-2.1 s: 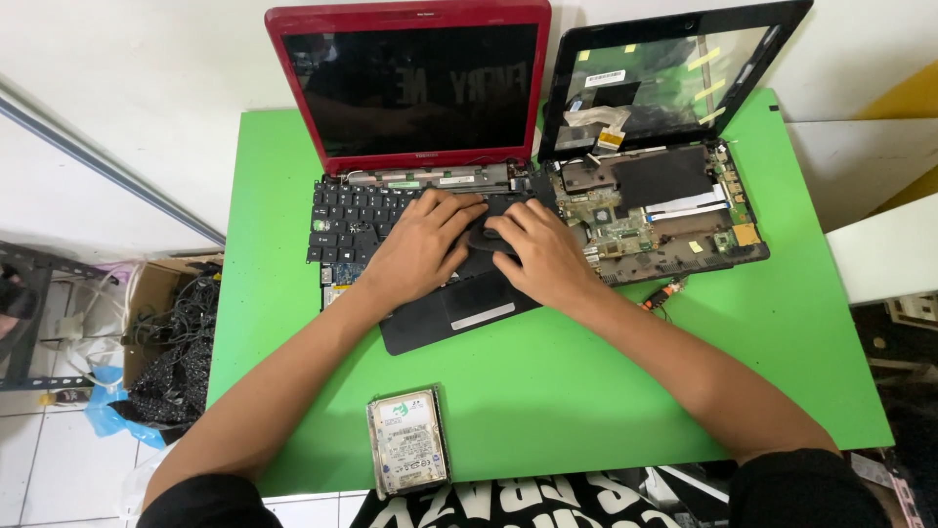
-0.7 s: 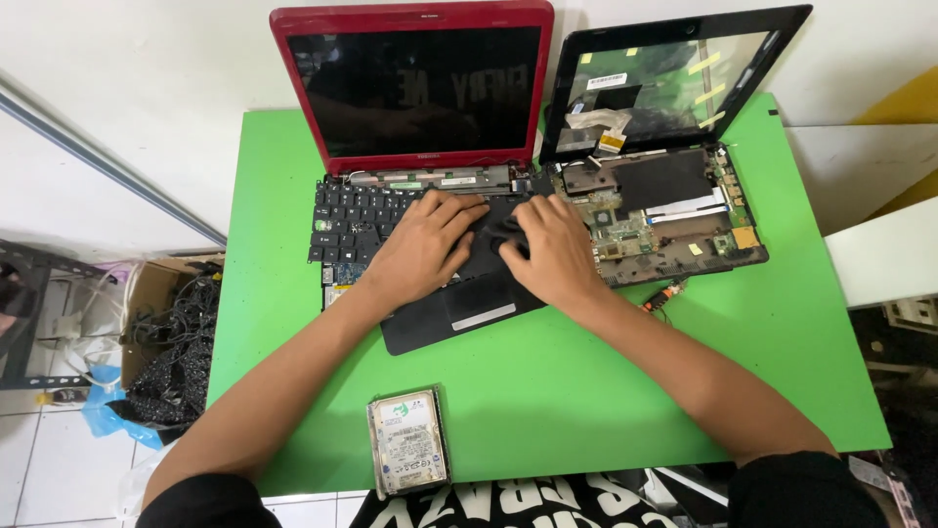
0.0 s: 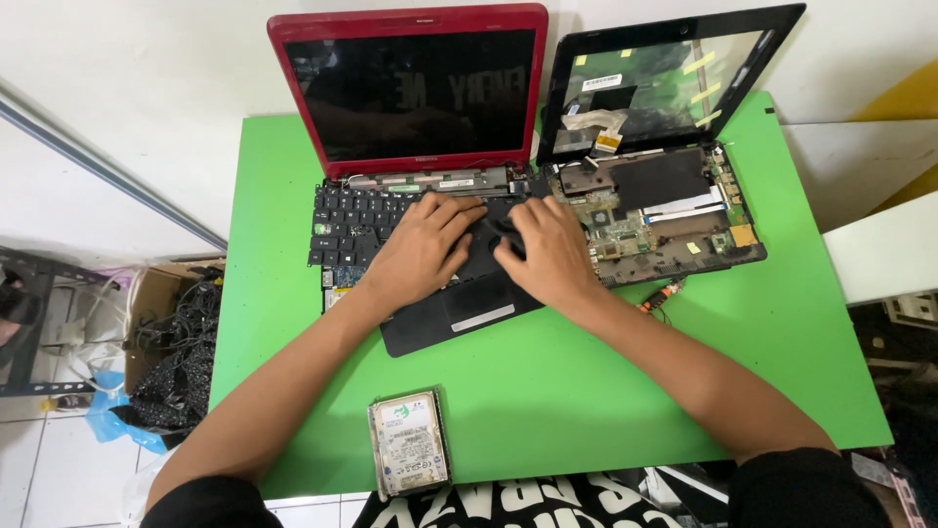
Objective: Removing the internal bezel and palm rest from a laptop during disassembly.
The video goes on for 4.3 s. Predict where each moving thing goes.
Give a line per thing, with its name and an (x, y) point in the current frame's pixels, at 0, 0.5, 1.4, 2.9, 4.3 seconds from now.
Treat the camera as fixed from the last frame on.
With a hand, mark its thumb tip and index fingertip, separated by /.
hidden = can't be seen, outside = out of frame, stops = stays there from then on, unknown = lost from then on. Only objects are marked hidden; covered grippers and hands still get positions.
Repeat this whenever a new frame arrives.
small black cloth: (504, 232) (510, 225) (507, 228) (495, 234) (503, 211)
right hand: (505, 240)/(513, 229) (513, 233)/(521, 224) (508, 236)/(517, 230) (509, 242)/(492, 213) (520, 228)/(504, 203)

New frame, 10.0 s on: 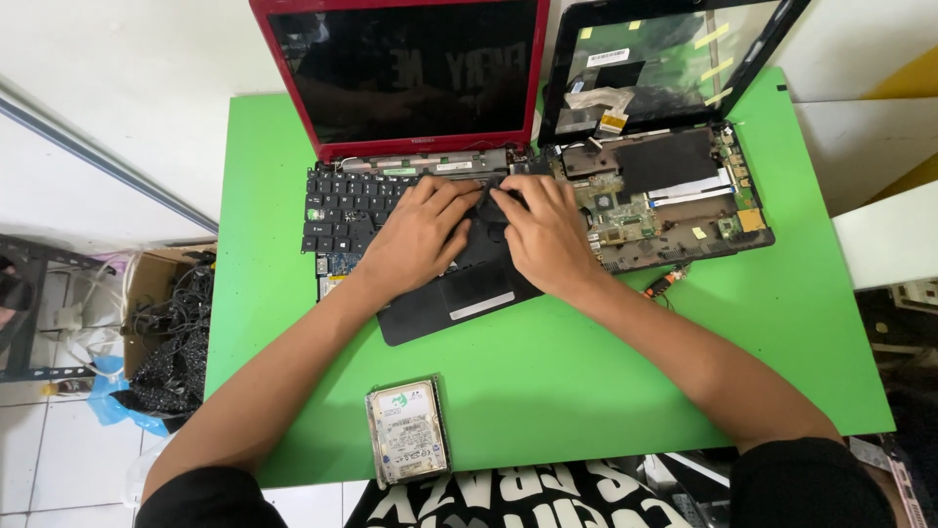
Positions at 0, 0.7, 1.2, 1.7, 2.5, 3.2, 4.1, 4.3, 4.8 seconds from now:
left hand: (469, 220)/(484, 199) (468, 221)/(483, 199) (468, 220)/(484, 199) (468, 221)/(484, 197) (467, 221)/(482, 194) (462, 223)/(476, 184) (459, 220)/(472, 194) (467, 226)/(478, 215) (455, 216)/(438, 202)
right hand: (517, 215)/(495, 195) (513, 218)/(490, 201) (517, 213)/(496, 195) (517, 216)/(495, 197) (512, 220)/(488, 207) (514, 220)/(490, 204) (522, 208)/(499, 191) (531, 197)/(510, 178) (531, 195)/(506, 177)

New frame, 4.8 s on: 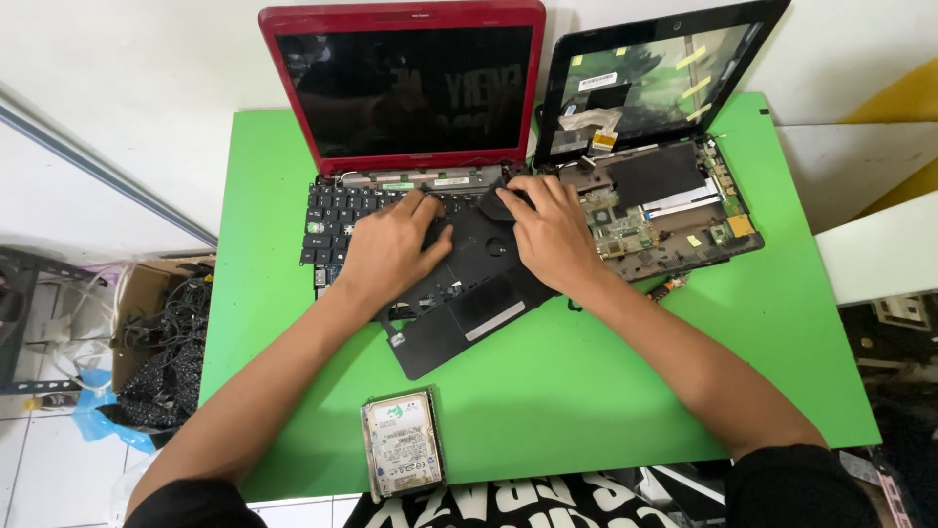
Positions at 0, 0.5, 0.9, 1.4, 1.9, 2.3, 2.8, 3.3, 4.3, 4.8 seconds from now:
small black cloth: (498, 205) (499, 204) (497, 201) (494, 206) (479, 229) (478, 228) (481, 221) (481, 231) (474, 231) (480, 222)
left hand: (452, 231)/(435, 218) (450, 222)/(444, 220) (457, 226)/(445, 238) (460, 231)/(458, 231) (452, 263)/(457, 246) (455, 255)/(456, 240) (453, 255)/(456, 240) (453, 255)/(456, 243) (496, 307)/(499, 291) (496, 301)/(491, 281)
right hand: (525, 211)/(501, 194) (524, 206)/(499, 191) (526, 205)/(498, 189) (516, 216)/(494, 194) (497, 244)/(476, 221) (498, 229)/(477, 219) (506, 225)/(485, 211) (501, 233)/(480, 221) (495, 240)/(477, 220) (504, 227)/(484, 210)

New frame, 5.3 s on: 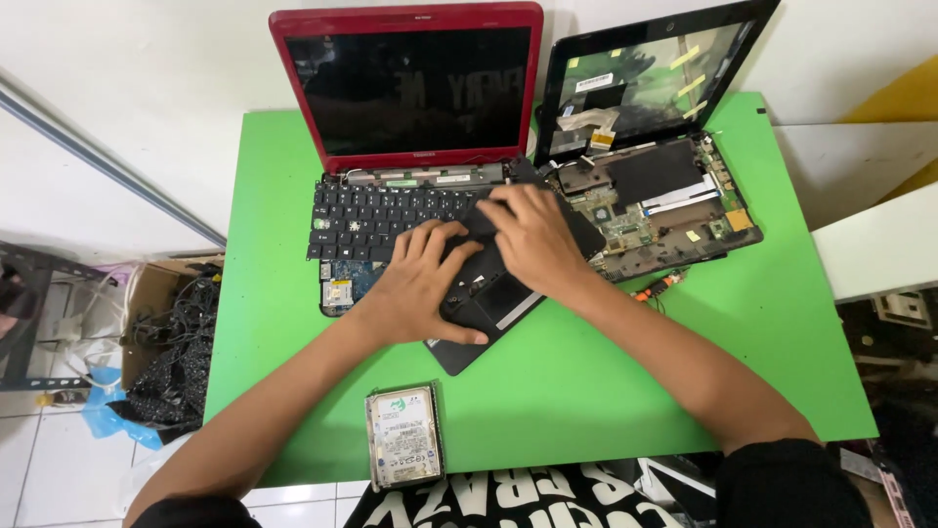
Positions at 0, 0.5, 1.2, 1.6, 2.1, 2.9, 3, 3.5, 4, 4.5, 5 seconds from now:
small black cloth: (482, 219) (472, 230) (478, 222) (478, 225) (480, 221) (478, 221) (479, 220) (479, 221) (472, 234) (478, 221) (474, 228)
left hand: (485, 347)/(476, 249) (460, 272)/(444, 237) (417, 223)/(409, 197) (414, 222)/(409, 201) (419, 226)/(433, 216) (419, 221)/(428, 216) (419, 219)/(428, 206) (418, 219)/(430, 195) (416, 219)/(428, 208) stops

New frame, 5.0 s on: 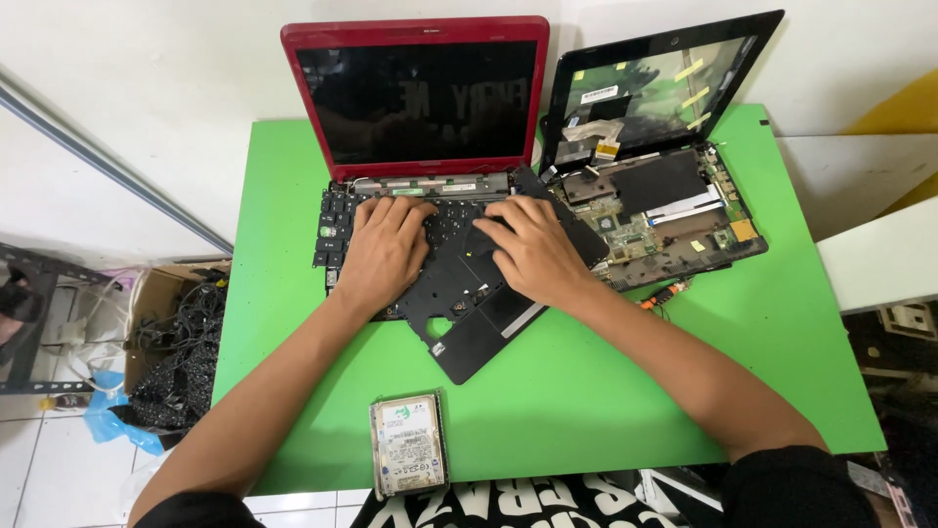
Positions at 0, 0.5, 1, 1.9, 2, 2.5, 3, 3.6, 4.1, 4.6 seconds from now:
small black cloth: (479, 239) (475, 244) (467, 269) (460, 267) (450, 274) (448, 280) (454, 273) (451, 276) (461, 269) (466, 268)
right hand: (501, 243)/(480, 226) (496, 252)/(473, 233) (480, 275)/(458, 259) (477, 265)/(452, 251) (465, 277)/(441, 263) (461, 283)/(438, 270) (462, 280)/(450, 261) (461, 284)/(446, 265) (467, 273)/(458, 254) (468, 271)/(461, 254)

